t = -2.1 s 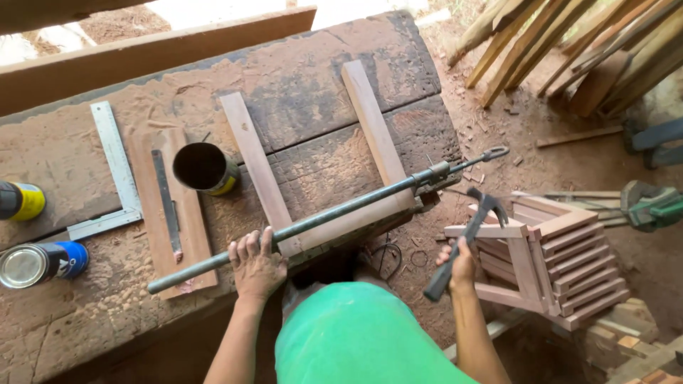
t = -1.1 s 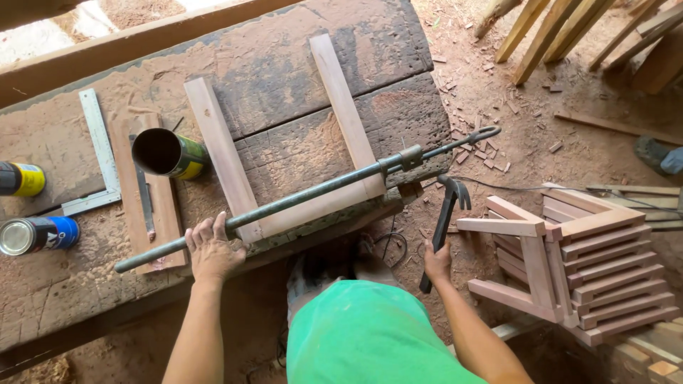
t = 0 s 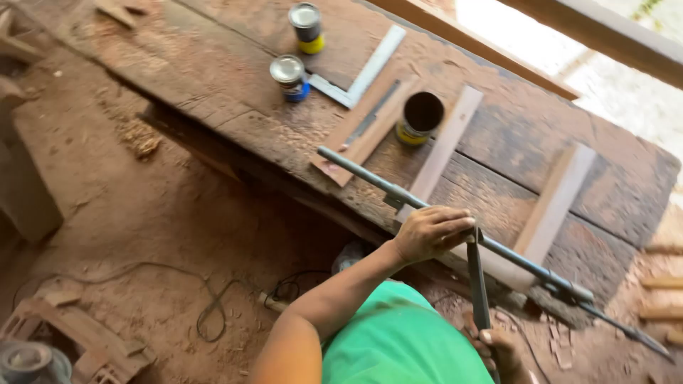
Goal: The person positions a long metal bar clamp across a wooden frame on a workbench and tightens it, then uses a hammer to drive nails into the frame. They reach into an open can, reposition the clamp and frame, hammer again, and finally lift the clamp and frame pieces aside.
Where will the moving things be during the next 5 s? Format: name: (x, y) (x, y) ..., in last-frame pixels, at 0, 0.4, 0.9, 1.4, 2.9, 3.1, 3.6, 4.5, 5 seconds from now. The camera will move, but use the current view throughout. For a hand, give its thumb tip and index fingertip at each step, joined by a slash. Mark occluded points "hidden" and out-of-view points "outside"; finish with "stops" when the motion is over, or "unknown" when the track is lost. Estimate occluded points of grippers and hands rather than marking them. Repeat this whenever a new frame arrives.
black claw hammer: (477, 279) (462, 251) (500, 215) (519, 206) (523, 232) (525, 240) (663, 347) (598, 367) (562, 347)
small metal nail: hidden hidden hidden hidden (419, 82) (428, 153) (485, 271) (506, 265) (508, 265)
left hand: (466, 237)/(469, 218) (320, 186)/(315, 183) (400, 106)/(404, 103) (430, 118)/(429, 121) (420, 80)/(421, 81) (425, 151)/(429, 148) (481, 271)/(481, 266) (512, 269)/(508, 264) (514, 269)/(511, 264)
right hand: (489, 334)/(478, 334) (461, 295)/(455, 289) (519, 234)/(494, 226) (543, 237)/(520, 223) (545, 269)/(518, 250) (541, 263)/(514, 253) (589, 357)/(600, 351) outside/(565, 382) (550, 381)/(545, 375)

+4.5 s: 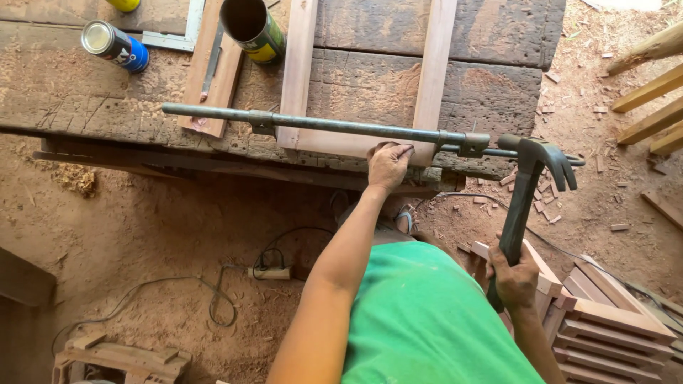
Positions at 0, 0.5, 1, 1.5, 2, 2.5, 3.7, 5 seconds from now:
black claw hammer: (520, 208) (483, 205) (462, 196) (605, 222) (496, 186) (460, 185) (635, 283) (489, 182)
left hand: (412, 151)/(410, 149) (413, 150)/(412, 147) (415, 150)/(415, 147) (391, 144)/(383, 116) (382, 158)/(376, 113) stops
right hand: (494, 249)/(497, 237) (476, 242)/(477, 239) (464, 230)/(472, 227) (520, 248)/(518, 224) (483, 230)/(484, 224) (462, 220)/(468, 224) (547, 268)/(546, 234) (484, 223)/(484, 221)

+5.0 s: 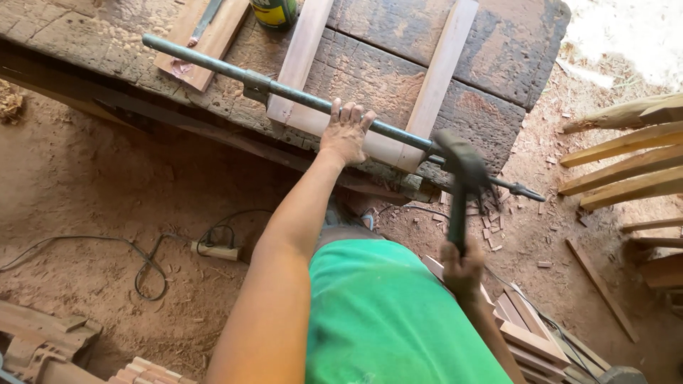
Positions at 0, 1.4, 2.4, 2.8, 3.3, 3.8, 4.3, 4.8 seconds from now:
black claw hammer: (459, 208) (408, 43) (360, 30) stops
long metal bar clamp: (347, 114) (347, 114) (342, 119) (331, 135) (345, 126) (347, 130) (351, 119) outside
left hand: (366, 158)/(371, 113) (346, 166)/(349, 127) (322, 120)/(336, 95) (333, 116)/(327, 108) (343, 116)/(338, 112) (338, 122)/(341, 116) (344, 113)/(345, 113) (419, 40)/(421, 35)
right hand: (450, 244)/(448, 242) (394, 95)/(402, 76) (476, 136)/(489, 136) (531, 193)/(537, 212) (538, 198)/(522, 190) (549, 192)/(530, 205) (528, 165)/(546, 168) (437, 148)/(447, 136)

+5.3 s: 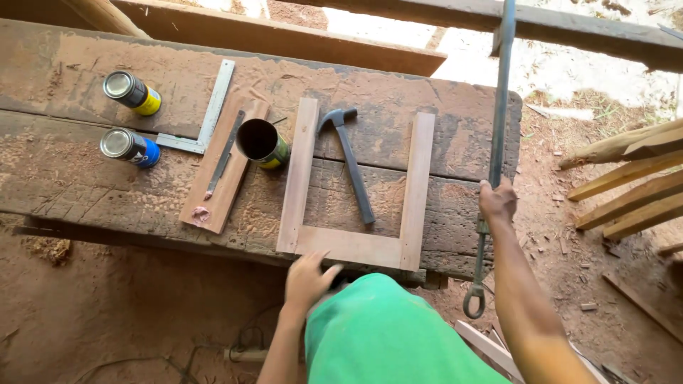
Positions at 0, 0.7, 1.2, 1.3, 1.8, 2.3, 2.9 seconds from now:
black claw hammer: (351, 163) (351, 163) (335, 131) (334, 129) (326, 135) (329, 159) (328, 158)
long metal bar clamp: (497, 149) (475, 172) (372, 163) stops
left hand: (339, 267)/(328, 250) (282, 298)/(270, 291) (196, 235)/(195, 228) (175, 231)/(174, 226) (167, 168)/(168, 167) (189, 145)/(190, 144) (201, 146)/(203, 149)
right hand: (484, 185)/(492, 185) (482, 198)/(491, 186) (345, 182)/(354, 162) (341, 177)/(351, 158) (328, 175)/(338, 167) (326, 204)/(344, 195) (325, 202)/(342, 192)

